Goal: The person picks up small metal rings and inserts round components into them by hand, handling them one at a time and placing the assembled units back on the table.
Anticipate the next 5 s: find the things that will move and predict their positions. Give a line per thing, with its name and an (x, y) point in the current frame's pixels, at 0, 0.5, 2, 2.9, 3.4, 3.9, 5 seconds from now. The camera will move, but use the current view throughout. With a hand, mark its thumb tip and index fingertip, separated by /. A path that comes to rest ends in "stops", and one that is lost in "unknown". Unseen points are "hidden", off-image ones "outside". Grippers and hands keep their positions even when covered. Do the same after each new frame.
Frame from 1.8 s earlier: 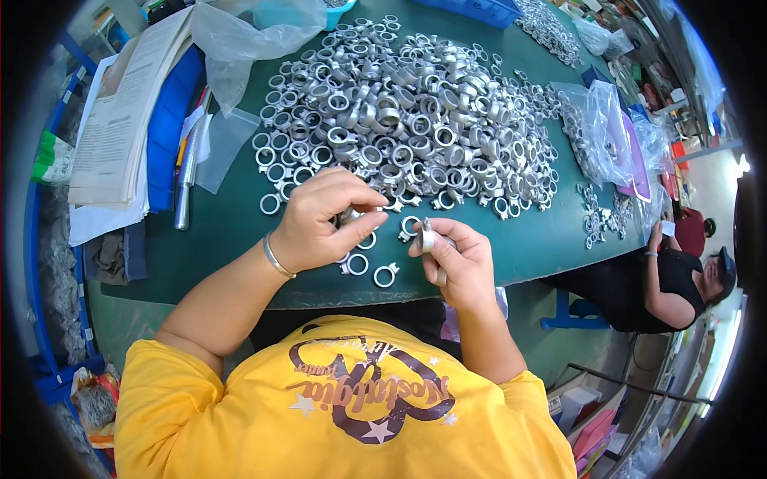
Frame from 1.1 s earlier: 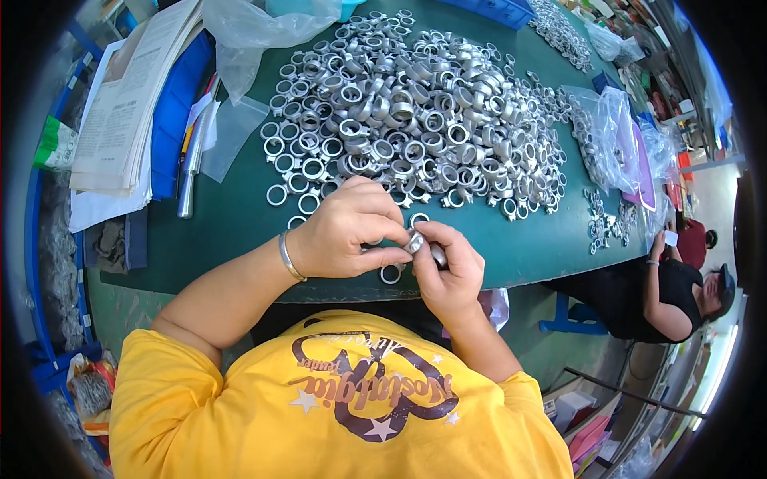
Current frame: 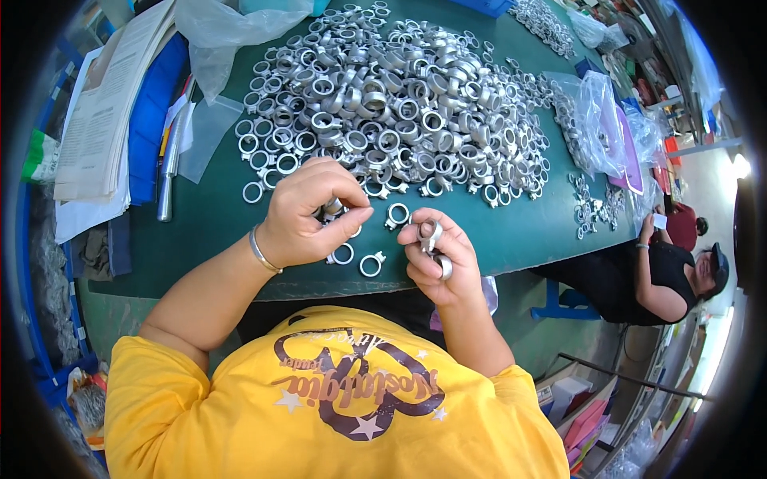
silver metal ring with lug: (443, 266) hidden hidden (450, 296) (492, 305) hidden hidden
silver metal ring with lug: (434, 187) hidden (407, 237) (452, 261) (492, 290) hidden hidden
small bunch of metal parts: (332, 210) (327, 201) (327, 201) (298, 172) hidden hidden hidden
silver metal ring with lug: hidden hidden hidden (491, 195) (491, 195) (491, 193) (452, 243)
left hand: (365, 209)/(359, 204) (361, 201)/(354, 196) (360, 193)/(354, 191) (332, 158)/(326, 158) (329, 161)/(323, 161) (327, 159)/(320, 160) (331, 165)/(324, 165)
right hand: (439, 227)/(421, 212) (410, 208)/(412, 203) (410, 226)/(408, 211) (451, 255)/(451, 238) (500, 281)/(497, 281) (491, 213)/(500, 206) (465, 245)/(460, 232)

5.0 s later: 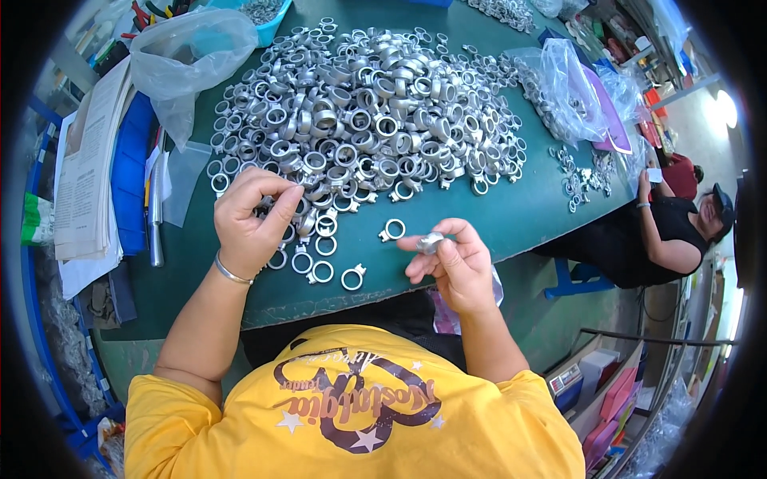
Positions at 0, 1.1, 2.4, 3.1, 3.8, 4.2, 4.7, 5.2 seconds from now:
silver metal ring with lug: (429, 243) (408, 202) (326, 171) (323, 174) (332, 171) (331, 168) (354, 141) hidden
left hand: (293, 190)/(286, 192) (282, 172)/(273, 175) (302, 171)/(288, 175) (300, 173)/(287, 176) (304, 172)/(290, 175) (304, 175)/(290, 177) (291, 179)/(279, 181) (320, 224)/(312, 177)
right hand: (443, 243)/(436, 231) (400, 191)/(399, 184) (337, 166)/(332, 161) (335, 166)/(331, 159) (344, 165)/(338, 157) (343, 165)/(337, 159) (353, 139)/(353, 136) (326, 206)/(310, 184)

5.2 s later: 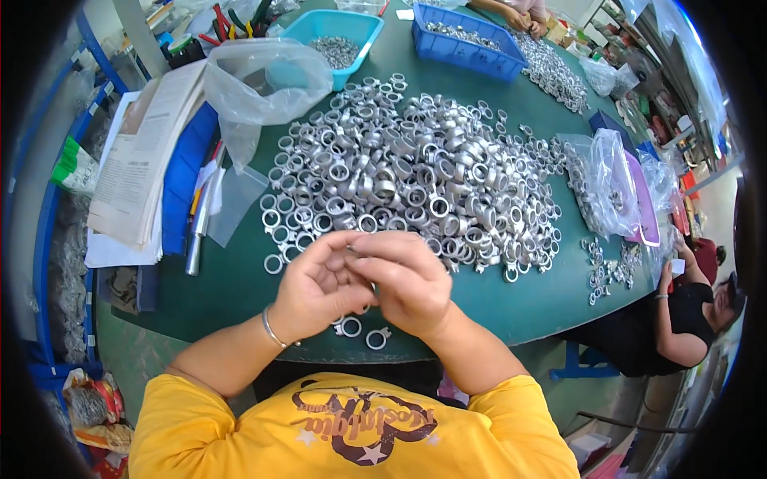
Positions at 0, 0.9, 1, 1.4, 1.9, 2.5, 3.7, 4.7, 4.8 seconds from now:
left hand: (364, 286)/(365, 240) (342, 219)/(340, 191) (365, 155)/(361, 118) outside/(382, 0) (377, 170)/(385, 148) (359, 276)/(364, 233) (357, 335)/(354, 319) (363, 333)/(365, 317) (364, 335)/(366, 319)
right hand: (373, 271)/(366, 253) (419, 189)/(425, 168) (422, 189)/(430, 169) (418, 192)/(421, 171) (398, 197)/(421, 169) (444, 267)/(445, 251) (427, 304)/(437, 286) (444, 275)/(457, 259) (442, 278)/(456, 274)

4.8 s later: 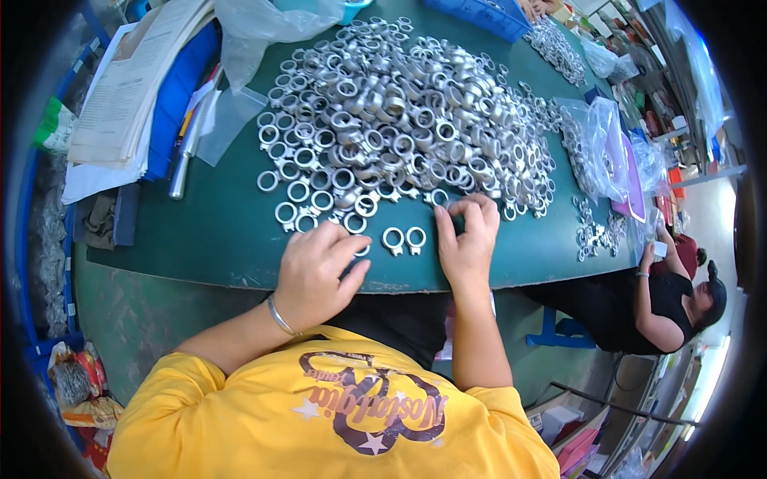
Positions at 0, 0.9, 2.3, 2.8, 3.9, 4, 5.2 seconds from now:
silver metal ring with lug: hidden (448, 247) (460, 256) (456, 257) (386, 285) stops
silver metal ring with lug: (439, 198) (439, 198) (439, 198) (439, 198) (456, 243) (455, 243) (449, 251)
left hand: (361, 265)/(364, 245) (396, 299)/(405, 297) (398, 290)/(406, 296) (394, 269)/(414, 281) stops
right hand: (441, 212)/(456, 208) (445, 254)/(457, 243) (461, 251)/(454, 238) (460, 252)/(460, 241) (454, 238)/(458, 223) (452, 239)/(453, 225) (449, 247)/(452, 237)

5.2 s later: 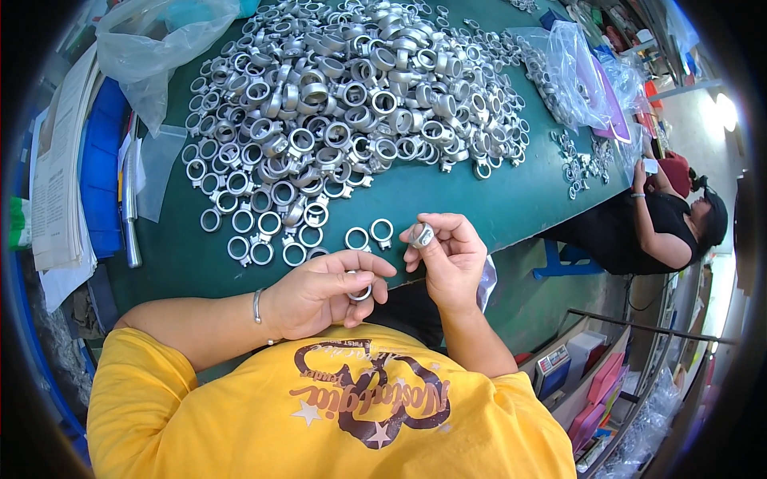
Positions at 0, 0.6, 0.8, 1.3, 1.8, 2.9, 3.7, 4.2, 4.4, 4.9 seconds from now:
silver metal ring with lug: (381, 231) (381, 231) (381, 231) (381, 231) (381, 231) (381, 231) (381, 231) (381, 231) (381, 231) (362, 244)
silver metal ring with lug: (357, 239) (357, 239) (357, 239) (391, 260) (392, 273) (391, 275) (385, 273) (399, 279) (414, 270) (391, 239)
silver metal ring with lug: (360, 289) (356, 287) (291, 226) (337, 269) (344, 270) hidden (340, 274) (344, 279) (322, 272) (288, 264)
silver metal ring with lug: (421, 235) (434, 231) (439, 238) (423, 254) (428, 271) hidden (422, 275) (418, 300) (430, 299) hidden
left hand: (365, 273)/(389, 272) (364, 275)/(380, 273) (331, 232)/(333, 220) (370, 279)/(365, 253) (373, 267)/(372, 264) (370, 272)/(376, 269) (370, 276)/(371, 263) (372, 280)/(374, 269) (355, 268)/(356, 258) (319, 255)/(317, 245)
right hand: (421, 230)/(422, 217) (430, 234)/(436, 213) (423, 238)/(418, 223) (399, 250)/(400, 241) (402, 278)/(397, 261) (395, 287)/(398, 267) (391, 283)/(395, 264) (400, 276)/(386, 270) (414, 274)/(398, 267) (373, 230)/(373, 226)

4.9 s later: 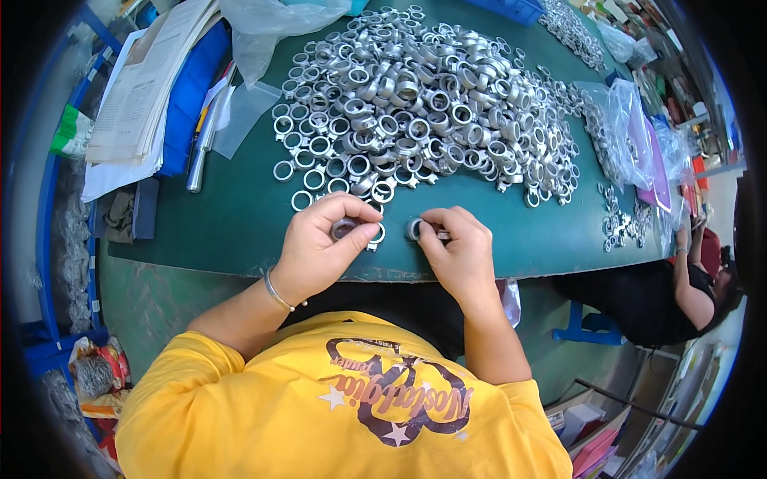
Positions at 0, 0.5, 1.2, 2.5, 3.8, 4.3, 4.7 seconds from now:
silver metal ring with lug: (416, 229) (437, 245) hidden hidden hidden hidden hidden
silver metal ring with lug: (441, 236) (452, 271) hidden hidden hidden hidden hidden
silver metal ring with lug: (344, 228) (367, 245) (287, 216) (390, 228) hidden hidden hidden
silver metal ring with lug: hidden hidden (371, 233) (406, 233) hidden hidden hidden
silver metal ring with lug: hidden hidden hidden hidden (375, 211) (385, 235) (382, 243)
left hand: (375, 228)/(376, 219) (395, 250)/(398, 238) (324, 210)/(324, 201) (383, 244)/(382, 232) (347, 235)/(347, 226) (381, 258)/(375, 245) (377, 262)/(374, 251)
right hand: (426, 225)/(426, 222) (440, 246)/(429, 234) (433, 223)/(432, 210) (400, 228)/(438, 210) (383, 202)/(398, 206) (393, 229)/(390, 216) (409, 224)/(390, 236)

